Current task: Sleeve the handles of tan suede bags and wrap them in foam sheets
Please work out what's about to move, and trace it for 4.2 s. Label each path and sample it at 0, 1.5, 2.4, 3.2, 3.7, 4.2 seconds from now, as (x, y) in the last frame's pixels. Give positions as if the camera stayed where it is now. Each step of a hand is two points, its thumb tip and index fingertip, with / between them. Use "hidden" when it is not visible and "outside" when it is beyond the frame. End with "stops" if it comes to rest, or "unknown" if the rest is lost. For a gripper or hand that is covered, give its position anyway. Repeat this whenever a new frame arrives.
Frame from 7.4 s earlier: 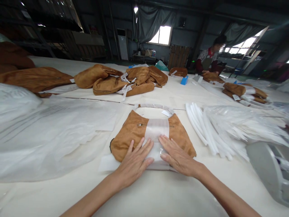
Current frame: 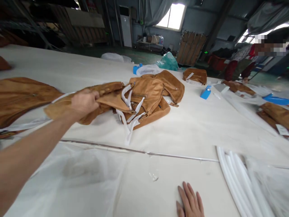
tan suede bag with zip pocket: (77, 107) outside outside outside hidden outside
tan suede shoulder bag: (113, 99) (176, 137) stops
right hand: (178, 202)/(177, 186) outside outside outside outside outside

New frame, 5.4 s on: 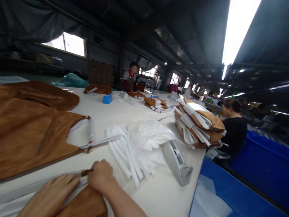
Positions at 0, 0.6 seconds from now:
tan suede bag with zip pocket: (84, 205) outside
left hand: (68, 190)/(80, 186) (74, 187)/(70, 201)
right hand: (91, 176)/(93, 170) (93, 179)/(97, 175)

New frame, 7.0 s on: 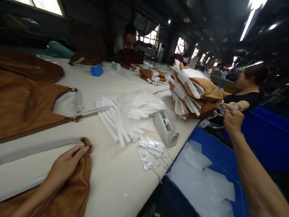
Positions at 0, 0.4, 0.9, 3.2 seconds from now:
tan suede bag with zip pocket: (65, 194) outside outside outside
bunch of white hang tags: (150, 152) (152, 151) hidden (155, 147)
left hand: (88, 147)/(89, 149) (90, 148)/(91, 150) (83, 163)/(85, 163) (92, 170)/(88, 163)
right hand: (224, 106)/(220, 105) (148, 171)/(148, 167) unknown

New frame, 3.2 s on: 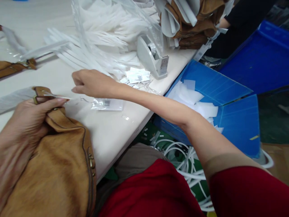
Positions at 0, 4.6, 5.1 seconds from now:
white barcode hang tag with string: (107, 104) (98, 107) (98, 107)
blue bin of foam sheets: (212, 108) (215, 99) (217, 101)
right hand: (83, 72)/(85, 86) (177, 109)/(177, 109) (180, 106)/(180, 105)

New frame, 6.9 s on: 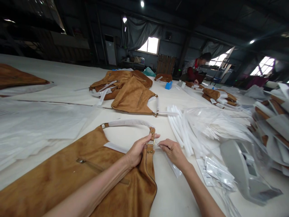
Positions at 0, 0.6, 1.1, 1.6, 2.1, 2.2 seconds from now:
tan suede bag with zip pocket: (93, 181) (82, 182) (80, 186) (84, 188) (89, 182) (92, 178)
white barcode hang tag with string: (175, 167) (163, 159) (162, 162) (164, 162) stops
left hand: (152, 134)/(158, 136) (152, 134)/(159, 137) (153, 138)/(152, 138) (154, 144)/(154, 147) (156, 136)/(157, 139) (156, 134)/(157, 137)
right hand: (161, 146)/(157, 148) (152, 146)/(152, 149) (155, 143)/(159, 148) (156, 144)/(158, 149) (159, 146)/(157, 144) (161, 143)/(160, 140)

